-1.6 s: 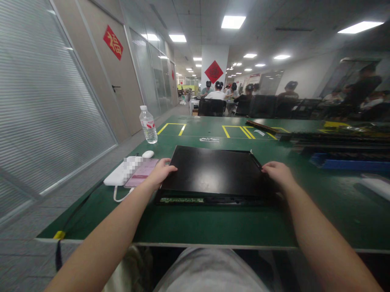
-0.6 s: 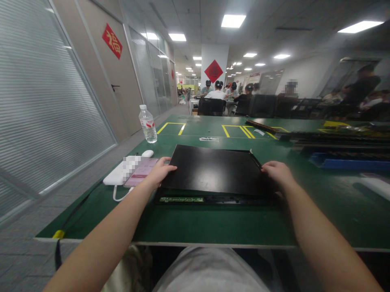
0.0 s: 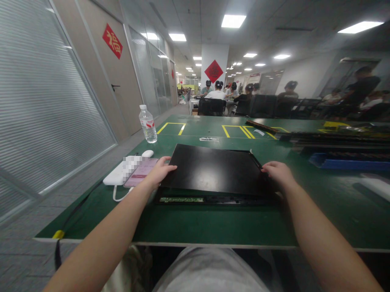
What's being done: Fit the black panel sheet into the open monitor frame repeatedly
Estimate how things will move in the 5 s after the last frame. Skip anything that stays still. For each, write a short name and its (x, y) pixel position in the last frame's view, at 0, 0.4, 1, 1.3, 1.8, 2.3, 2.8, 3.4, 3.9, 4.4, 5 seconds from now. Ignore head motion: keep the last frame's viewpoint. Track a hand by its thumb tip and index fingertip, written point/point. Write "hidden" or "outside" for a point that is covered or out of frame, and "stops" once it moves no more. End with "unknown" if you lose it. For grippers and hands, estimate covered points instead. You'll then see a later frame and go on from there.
left hand: (177, 168)/(174, 159) (178, 169)/(174, 162) (177, 172)/(175, 171) (176, 173)/(174, 170) (177, 173)/(174, 169) (177, 174)/(175, 167) (181, 183)/(182, 169) (181, 194)/(187, 174) (178, 195)/(188, 173) (176, 195)/(189, 174) (174, 172)/(175, 168)
right hand: (264, 169)/(262, 169) (264, 168)/(262, 169) (264, 167)/(262, 167) (264, 167)/(263, 167) (264, 167)/(263, 168) (264, 169)/(262, 169) (259, 169)/(254, 165) (257, 172)/(251, 169) (257, 171)/(251, 169) (257, 171)/(251, 169) (262, 170)/(257, 168)

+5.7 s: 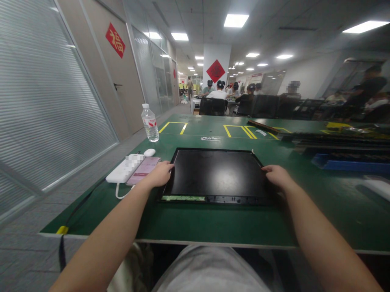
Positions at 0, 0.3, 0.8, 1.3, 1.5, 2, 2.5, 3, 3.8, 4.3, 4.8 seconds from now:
left hand: (169, 173)/(176, 169) (169, 172)/(176, 168) (169, 172)/(176, 168) (177, 171)/(178, 161) (182, 185)/(185, 168) (176, 194)/(188, 172) (176, 193)/(190, 173) (175, 171)/(176, 163) (171, 169)/(177, 164) (175, 162)/(175, 155) (181, 163)/(175, 154)

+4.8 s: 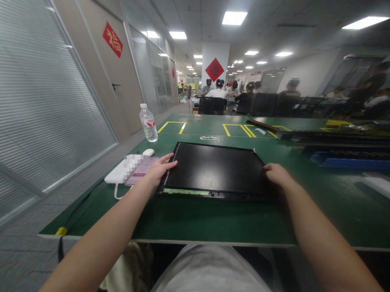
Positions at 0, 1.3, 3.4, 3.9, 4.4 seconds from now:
black panel sheet: (218, 167) (218, 167) (257, 150) (293, 152) (285, 159)
left hand: (180, 163)/(174, 154) (178, 165)/(178, 154) (182, 170)/(180, 160) (180, 174)/(182, 165) (178, 174)/(181, 166)
right hand: (265, 174)/(261, 170) (266, 174)/(261, 170) (301, 153)/(298, 152) (316, 157)/(322, 154) (310, 160)/(318, 158)

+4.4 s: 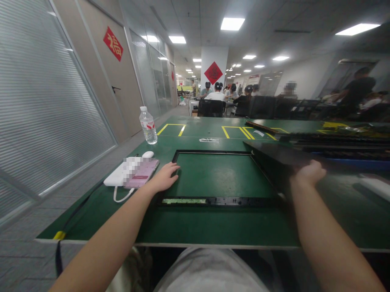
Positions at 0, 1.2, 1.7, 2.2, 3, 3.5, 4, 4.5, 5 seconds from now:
black panel sheet: (283, 161) (280, 159) (281, 159) (279, 157) (256, 154) (237, 152) (217, 158) (210, 159) (212, 162)
left hand: (177, 176)/(180, 168) (175, 175)/(181, 170) (171, 177)/(181, 170) (171, 178)/(182, 170) (175, 164)/(178, 160) (167, 153)/(178, 154) (167, 158)/(171, 152) (166, 158)/(169, 151) (171, 161)/(173, 155)
right hand: (308, 161)/(315, 159) (293, 169)/(298, 166) (292, 169)/(297, 166) (289, 165)/(292, 162) unknown

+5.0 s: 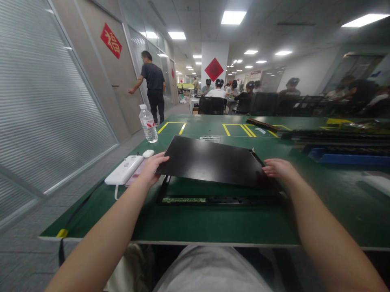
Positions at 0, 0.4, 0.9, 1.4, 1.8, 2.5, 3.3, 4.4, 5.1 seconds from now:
black panel sheet: (213, 161) (214, 162) (216, 164) (217, 166) (217, 168) (217, 168) (217, 168) (217, 167) (217, 171)
left hand: (171, 159)/(173, 154) (172, 160)/(174, 154) (175, 163)/(177, 157) (176, 165)/(177, 160) (177, 167)/(180, 158) (179, 167)/(180, 160) (178, 168)/(179, 159) (178, 163)/(178, 158) (177, 170)/(179, 168)

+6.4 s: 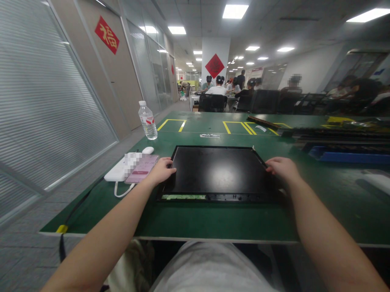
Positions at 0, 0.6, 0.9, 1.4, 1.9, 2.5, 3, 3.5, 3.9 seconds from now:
left hand: (176, 170)/(176, 167) (176, 170)/(175, 167) (178, 169)/(177, 160) (181, 183)/(186, 169) (176, 193)/(188, 172) (177, 192)/(189, 173) (173, 169)/(176, 165) (170, 170)/(177, 166) (169, 170)/(177, 165)
right hand: (268, 164)/(265, 164) (268, 164)/(265, 164) (268, 165)/(265, 165) (261, 166)/(256, 161) (260, 168)/(253, 164) (260, 168)/(253, 165) (266, 166)/(261, 163) (267, 172)/(261, 168) (267, 174)/(261, 169)

